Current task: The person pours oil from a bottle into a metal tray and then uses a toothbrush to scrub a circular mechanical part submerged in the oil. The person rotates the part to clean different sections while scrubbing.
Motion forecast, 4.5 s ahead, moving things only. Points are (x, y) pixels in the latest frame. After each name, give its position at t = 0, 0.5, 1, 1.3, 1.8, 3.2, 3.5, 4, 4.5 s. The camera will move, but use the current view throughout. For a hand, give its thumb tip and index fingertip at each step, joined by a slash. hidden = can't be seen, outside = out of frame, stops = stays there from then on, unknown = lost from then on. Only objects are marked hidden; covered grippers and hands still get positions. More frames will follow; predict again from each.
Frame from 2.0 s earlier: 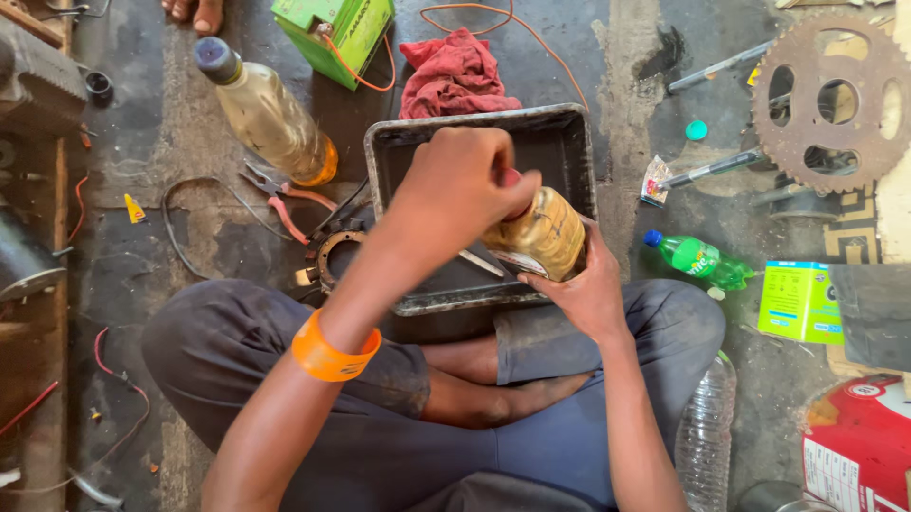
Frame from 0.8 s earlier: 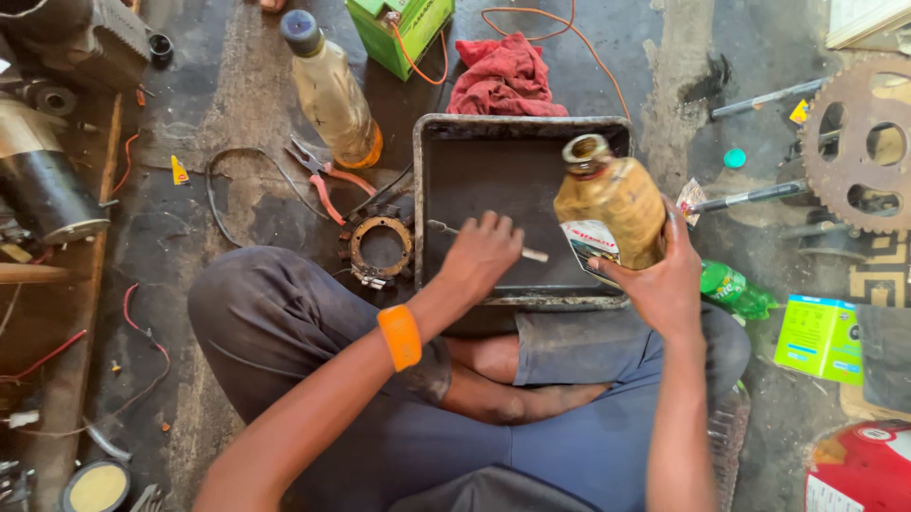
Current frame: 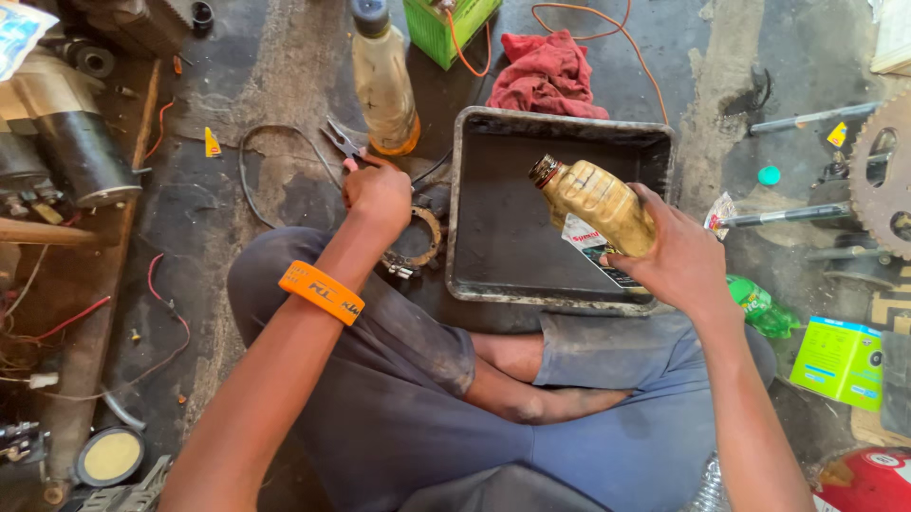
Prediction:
gold plastic oil bottle: (604, 216) (600, 224) (620, 237) (623, 240) (626, 239) (629, 236) (629, 231) (633, 231) (632, 221)
left hand: (389, 200)/(367, 159) (404, 185)/(403, 178) (418, 176)/(408, 176) (426, 173)/(410, 175) (430, 191)/(417, 174) (435, 207)/(425, 196) (439, 209)/(432, 199) (449, 199)/(435, 193) (585, 153)/(560, 147)
right hand: (604, 261)/(635, 181) (607, 268)/(636, 186) (628, 283)/(660, 198) (633, 286)/(661, 203) (636, 285)/(665, 202) (648, 281)/(663, 196) (652, 279)/(663, 192) (655, 277)/(667, 190) (627, 274)/(673, 189)

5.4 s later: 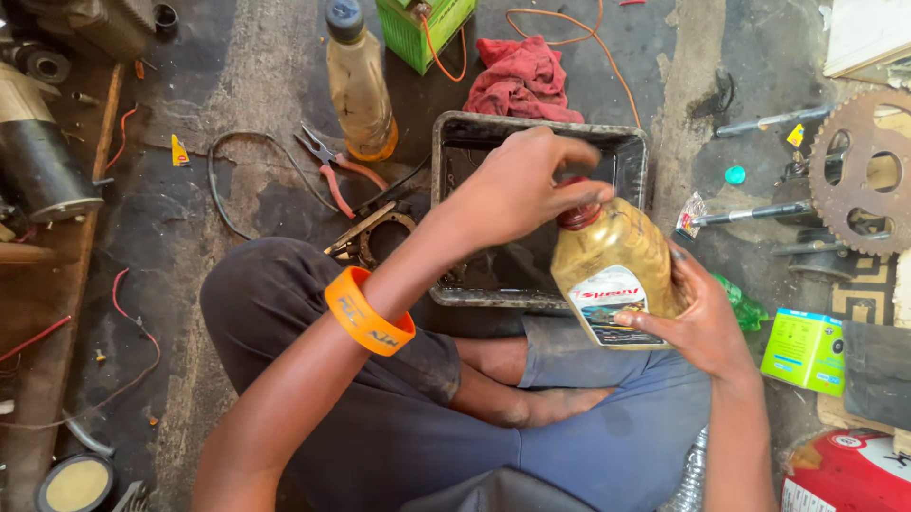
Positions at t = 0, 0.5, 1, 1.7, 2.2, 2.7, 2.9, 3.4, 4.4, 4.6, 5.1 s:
gold plastic oil bottle: (615, 273) (579, 281) (555, 281) (551, 303) (556, 363) (571, 420) (577, 432) (554, 381) (729, 168) stops
red bottle cap: (575, 208) (545, 211) (533, 208) (544, 236) (580, 279) (560, 349) (559, 361) (552, 309) (804, 144) stops
white toothbrush: (360, 228) (360, 228) (360, 228) (360, 228) (360, 228) (360, 228) (360, 228) (360, 228) hidden hidden (439, 288)
left hand: (599, 202)/(596, 165) (571, 219)/(593, 186) (567, 208)/(568, 166) (626, 249)/(620, 211) (657, 313)/(673, 251) (634, 371)/(664, 382) (646, 385)/(676, 393) (638, 345)/(689, 318) (492, 141)/(488, 129) (503, 132)/(500, 120) (417, 189)/(418, 185)
right hand: (625, 319)/(645, 236) (584, 324)/(602, 247) (561, 322)/(577, 250) (551, 334)/(553, 282) (564, 333)/(555, 288) (560, 363)/(538, 316) (569, 364)/(538, 318) (592, 345)/(575, 305) (679, 211)/(710, 212) (433, 251)/(432, 221) (475, 298)/(466, 278)

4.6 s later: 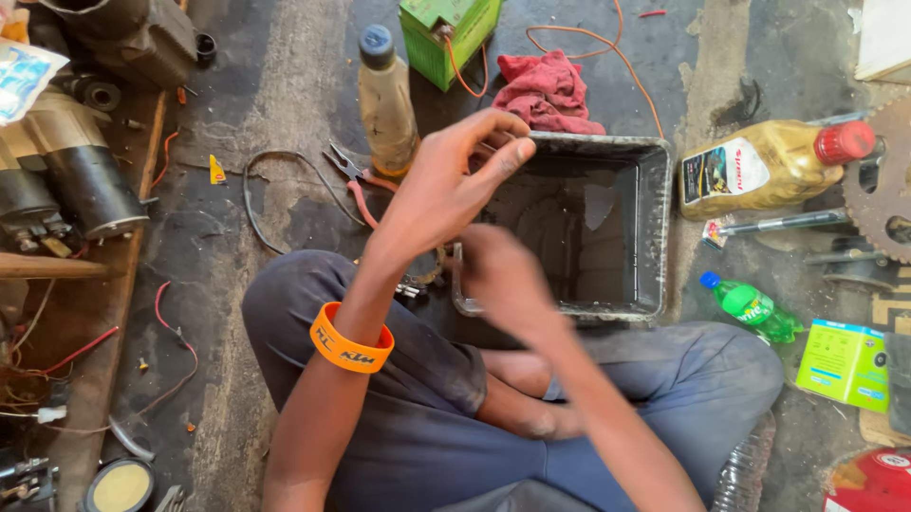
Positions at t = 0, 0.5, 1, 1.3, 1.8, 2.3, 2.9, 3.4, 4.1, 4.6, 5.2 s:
white toothbrush: hidden (462, 298) (616, 261) (625, 261) (636, 255) (659, 249) (669, 240) (661, 237) (651, 241) (631, 283) (629, 287)
ring-shaped stator with cable: (421, 267) (421, 267) (405, 250) (414, 266) (462, 259) (596, 272) (552, 254) (566, 237) (563, 235) (551, 233) (542, 221)
left hand: (527, 148)/(523, 135) (440, 201)/(441, 197) (437, 225)/(429, 215) (424, 240)/(421, 235) (433, 257)/(434, 259) (563, 273)/(583, 255) (546, 234)/(547, 229) (583, 212)/(583, 210) (530, 228)/(528, 203) (529, 215)/(539, 190) (517, 213)/(515, 185)
right hand: (457, 262)/(456, 233) (499, 309)/(490, 289) (610, 291)/(599, 283) (615, 287)/(604, 279) (621, 284)/(611, 275) (643, 276)/(632, 266) (645, 271)/(635, 262) (643, 269)/(633, 260) (639, 271)/(630, 263) (645, 318)/(641, 299) (638, 316)/(644, 302)

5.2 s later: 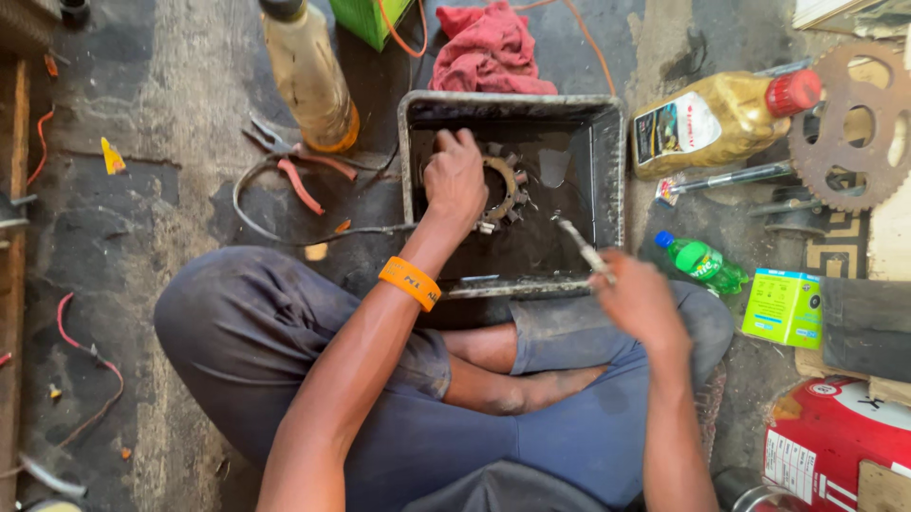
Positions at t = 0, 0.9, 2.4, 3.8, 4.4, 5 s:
white toothbrush: (585, 249) (548, 210) (539, 215) (521, 231) (518, 231) (532, 224)
left hand: (465, 179)/(460, 148) (457, 158)/(453, 147) (459, 167)/(454, 144) (468, 158)/(476, 135) (468, 159)/(469, 148) (463, 166)/(463, 146)
right hand: (595, 277)/(600, 261) (555, 220)/(556, 216) (542, 233)/(536, 220) (532, 243)/(522, 234) (537, 249)/(531, 245) (536, 238)/(529, 241)

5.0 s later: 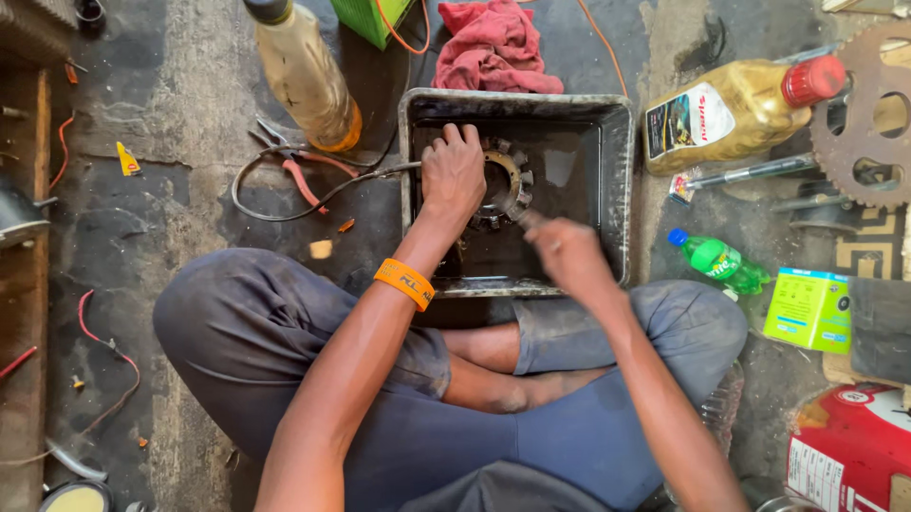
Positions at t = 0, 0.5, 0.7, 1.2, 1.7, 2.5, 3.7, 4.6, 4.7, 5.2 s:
white toothbrush: (532, 222) (530, 220) (535, 210) (530, 192) (539, 209) (549, 253) (554, 214) (547, 206) (526, 221) (537, 217)
ring-shaped stator with cable: (494, 183) (489, 182) (493, 184) (496, 183) (488, 162) (493, 180) (507, 185) (505, 177) (503, 174) (497, 179)
left hand: (461, 163)/(461, 142) (463, 161)/(457, 142) (467, 158)/(457, 143) (471, 158)/(462, 145) (455, 147)/(450, 137) (495, 203)/(476, 140) (486, 213)/(515, 141) (494, 224)/(504, 136) (491, 224)/(505, 136) (473, 225)/(506, 140)
right hand: (536, 236)/(530, 239) (542, 238)/(530, 224) (543, 226)/(527, 203) (542, 204)/(537, 198) (549, 225)/(536, 210) (561, 263)/(552, 250) (559, 233)/(552, 232) (558, 224)/(547, 226) (545, 244)/(532, 242) (550, 239)/(542, 234)

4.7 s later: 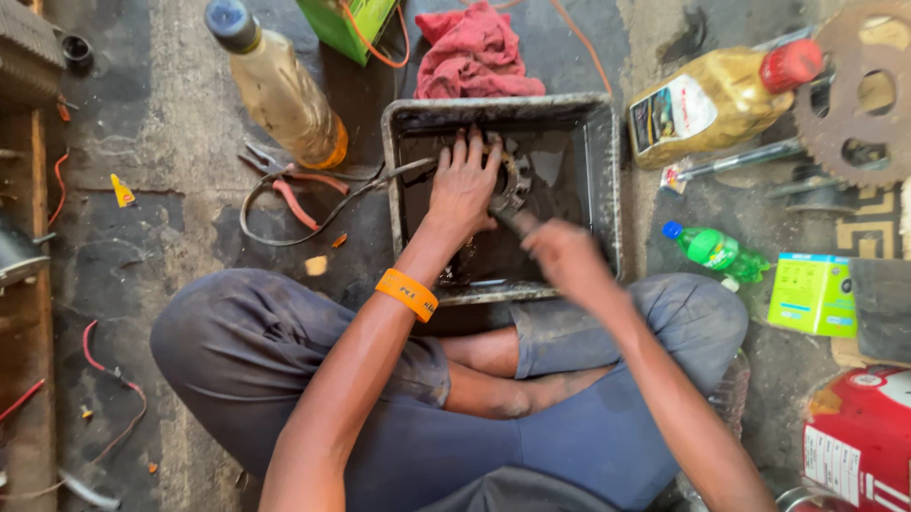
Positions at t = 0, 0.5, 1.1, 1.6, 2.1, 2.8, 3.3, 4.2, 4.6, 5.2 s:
white toothbrush: (524, 223) (534, 219) (538, 212) (538, 215) (530, 214) (518, 222) (515, 236) (542, 248) (539, 253) (515, 232)
ring-shaped stator with cable: (498, 178) (493, 184) (494, 206) (489, 203) (486, 188) (485, 186) (484, 189) (471, 188) (473, 190) (480, 185)
left hand: (490, 228)/(497, 140) (473, 230)/(500, 144) (472, 223)/(515, 169) (479, 212)/(503, 152) (475, 205)/(497, 150) (474, 203)/(502, 151) (479, 207)/(503, 157) (463, 210)/(468, 142) stops
right hand: (544, 245)/(531, 244) (548, 240)/(540, 236) (547, 237)/(537, 227) (546, 237)/(536, 215) (544, 237)/(536, 233) (537, 242)/(522, 230) (528, 248)/(511, 228) (548, 258)/(535, 241) (545, 264)/(534, 241) (531, 247)/(522, 241)

